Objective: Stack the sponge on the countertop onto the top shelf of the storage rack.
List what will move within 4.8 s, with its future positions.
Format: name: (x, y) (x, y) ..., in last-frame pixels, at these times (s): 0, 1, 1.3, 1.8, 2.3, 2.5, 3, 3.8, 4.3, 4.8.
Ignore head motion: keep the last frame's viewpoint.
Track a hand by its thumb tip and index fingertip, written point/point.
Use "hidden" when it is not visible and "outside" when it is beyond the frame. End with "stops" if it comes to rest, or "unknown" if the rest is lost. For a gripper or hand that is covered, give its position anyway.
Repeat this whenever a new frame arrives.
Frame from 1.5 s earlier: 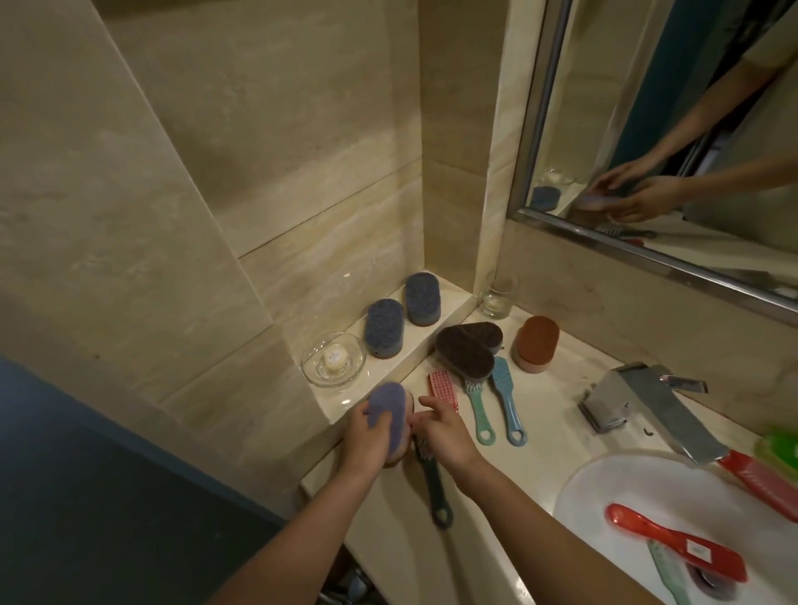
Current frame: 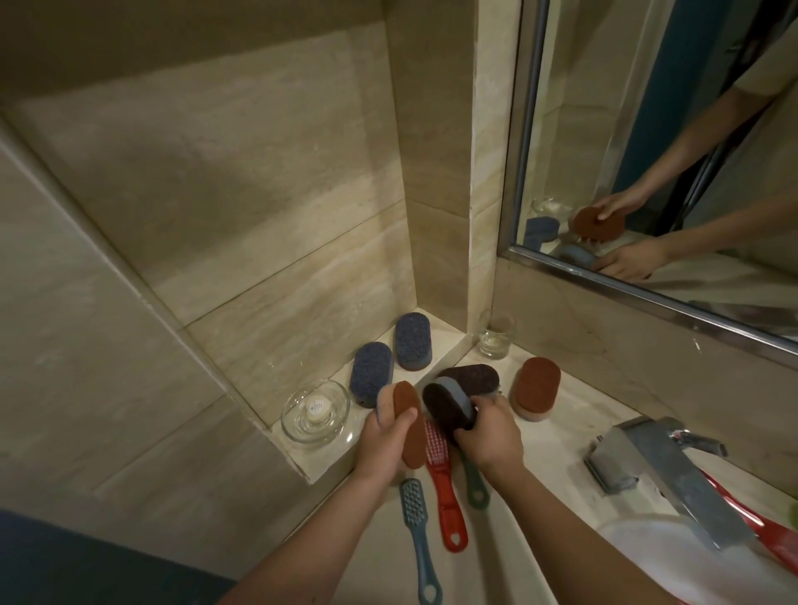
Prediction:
pink sponge with brown and purple pads: (403, 423) (642, 446) outside hidden hidden hidden hidden hidden hidden hidden
blue sponge with brown and dark pads: (449, 403) (790, 497) outside hidden hidden hidden hidden hidden hidden hidden
left hand: (412, 407)/(408, 405) (670, 451)/(633, 428) outside unknown
right hand: (459, 426)/(461, 406) outside outside unknown

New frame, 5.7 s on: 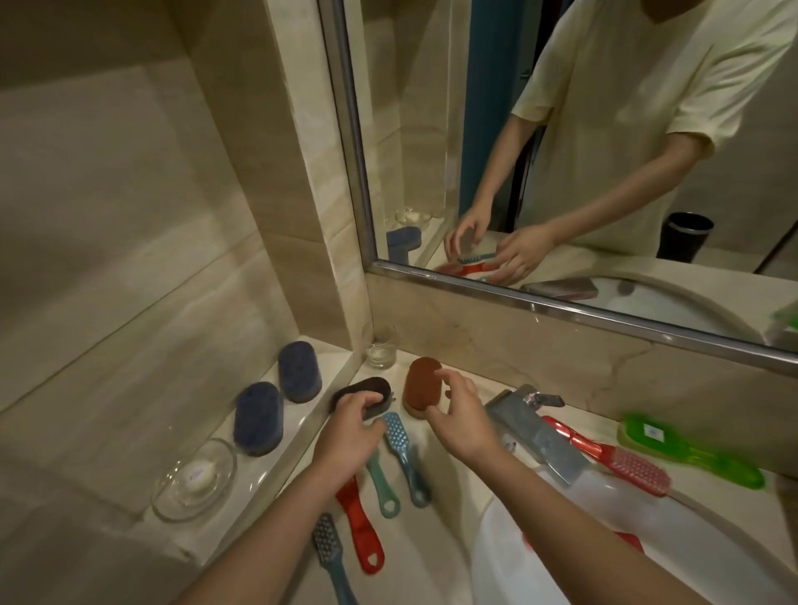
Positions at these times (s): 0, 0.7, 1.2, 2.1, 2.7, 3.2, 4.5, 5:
blue sponge with brown and dark pads: (364, 394) (371, 398) (376, 375) (557, 402) outside outside outside outside
pink sponge with brown pad: (423, 385) (422, 378) (421, 368) (642, 403) outside outside outside outside
left hand: (381, 418)/(382, 395) (371, 401)/(372, 365) (379, 370)/(369, 350) (559, 386)/(535, 347) outside outside outside outside
right hand: (428, 405)/(435, 372) (401, 393)/(424, 355) (407, 378)/(431, 348) (651, 422)/(658, 367) outside outside outside outside

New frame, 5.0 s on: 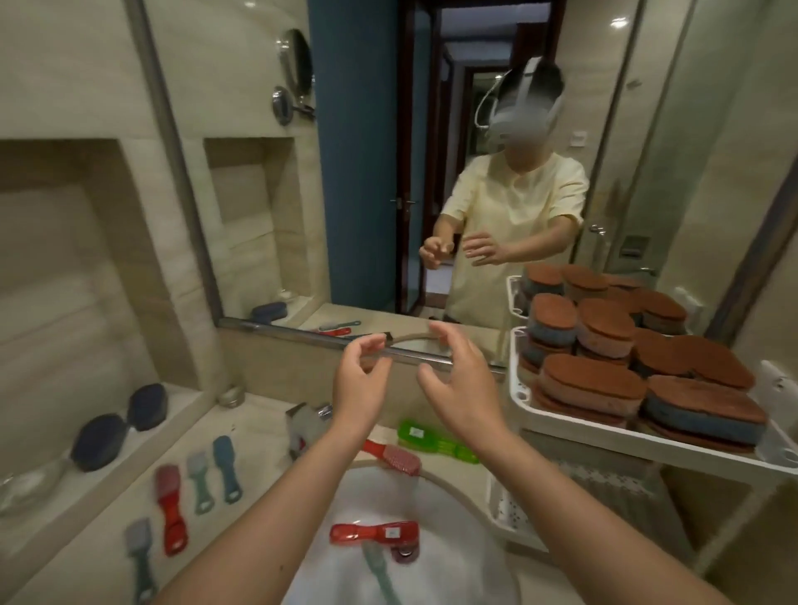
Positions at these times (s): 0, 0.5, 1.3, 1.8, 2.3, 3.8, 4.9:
gray sponge with navy and brown pads: (98, 440) (98, 440) (104, 427) (115, 435) (120, 426) (395, 338) (695, 305)
gray sponge with navy and brown pads: (147, 405) (147, 405) (147, 405) (146, 397) (158, 396) (443, 342) (734, 326)
left hand: (385, 359)/(385, 337) (195, 414)/(197, 394) (103, 425)/(103, 404) (121, 434)/(107, 408) (130, 426)/(112, 398) (372, 332)/(374, 302) (715, 328)/(698, 287)
right hand: (420, 364)/(426, 324) (240, 403)/(245, 367) (136, 415)/(145, 387) (132, 419)/(123, 397) (152, 408)/(146, 408) (451, 342)/(457, 307) (738, 334)/(769, 303)

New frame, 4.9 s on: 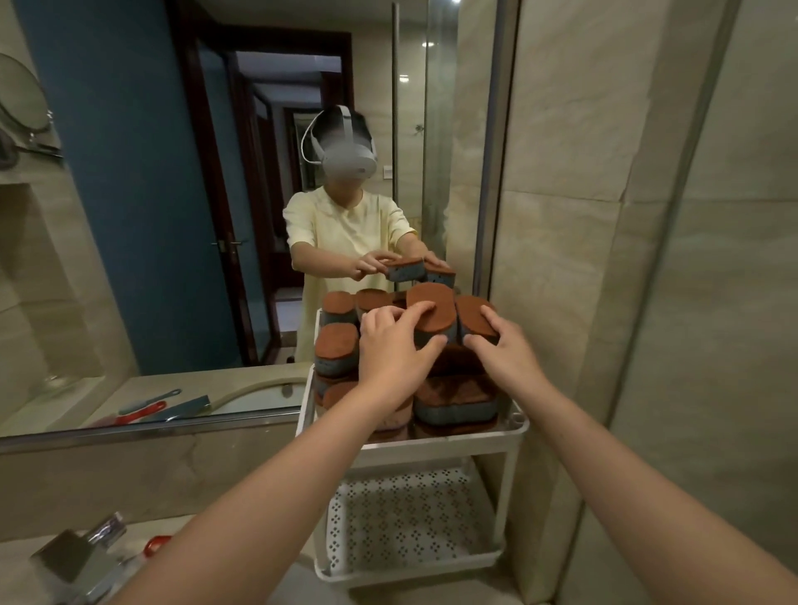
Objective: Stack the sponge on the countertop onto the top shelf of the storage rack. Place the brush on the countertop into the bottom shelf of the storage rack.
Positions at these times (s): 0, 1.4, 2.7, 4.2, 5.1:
gray sponge with navy and brown pads: (431, 313) (427, 344) stops
gray sponge with navy and brown pads: (476, 321) (470, 344) stops
left hand: (442, 331)/(428, 298) (437, 369)/(436, 352) outside outside (368, 544)/(381, 563)
right hand: (465, 331)/(482, 300) (471, 364)/(476, 328) outside outside (434, 597)/(435, 588)

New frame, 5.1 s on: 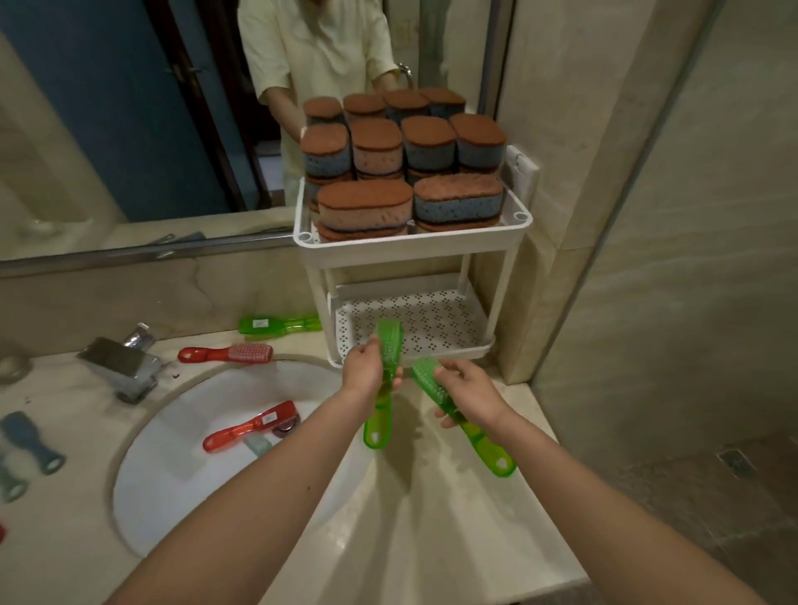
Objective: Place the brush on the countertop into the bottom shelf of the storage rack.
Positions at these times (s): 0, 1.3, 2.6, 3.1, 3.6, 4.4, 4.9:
translucent green brush: (383, 380) (369, 327) (354, 322) stops
translucent green brush: (461, 417) (398, 319) (375, 318) stops
left hand: (374, 336)/(386, 351) (374, 320)/(370, 314) (383, 351)/(372, 338) (351, 388)/(358, 363) (246, 410)/(257, 390) (233, 361)/(244, 329) (242, 358)/(244, 337)
right hand: (433, 369)/(434, 365) (402, 319)/(388, 311) (381, 304)/(370, 320) (388, 357)/(372, 352) (293, 385)/(276, 380) (282, 330)/(280, 312) (277, 333)/(272, 319)

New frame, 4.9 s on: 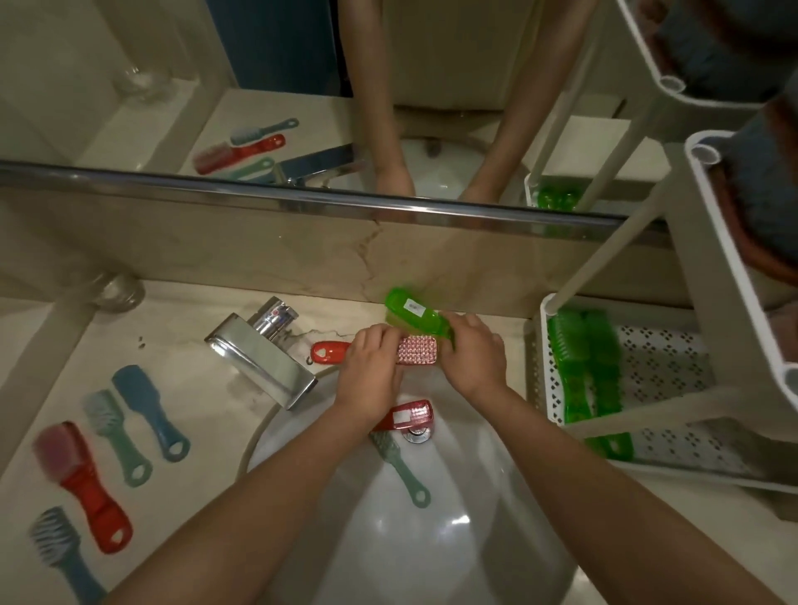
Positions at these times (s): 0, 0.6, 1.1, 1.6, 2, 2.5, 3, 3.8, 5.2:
translucent green brush: (435, 323) (508, 452) (641, 535) (710, 460) (656, 384) (631, 382) (680, 376) stops
red brush with white bristles: (374, 352) (424, 484) (553, 581) (615, 535) (612, 471) (614, 464) (658, 456) (710, 441) (593, 371)
left hand: (399, 364)/(403, 333) (464, 506)/(443, 472) outside/(583, 560) (693, 539)/(643, 465) (673, 470)/(619, 406) (664, 456)/(617, 401) (716, 452)/(693, 403) (759, 436)/(704, 426) (611, 458)/(627, 420)
right hand: (448, 339)/(439, 310) (507, 462)/(492, 431) (655, 564)/(644, 532) (745, 488)/(732, 445) (674, 399)/(676, 384) (656, 405)/(633, 386) (741, 391)/(708, 406) (732, 454)/(734, 456) (614, 384)/(608, 380)

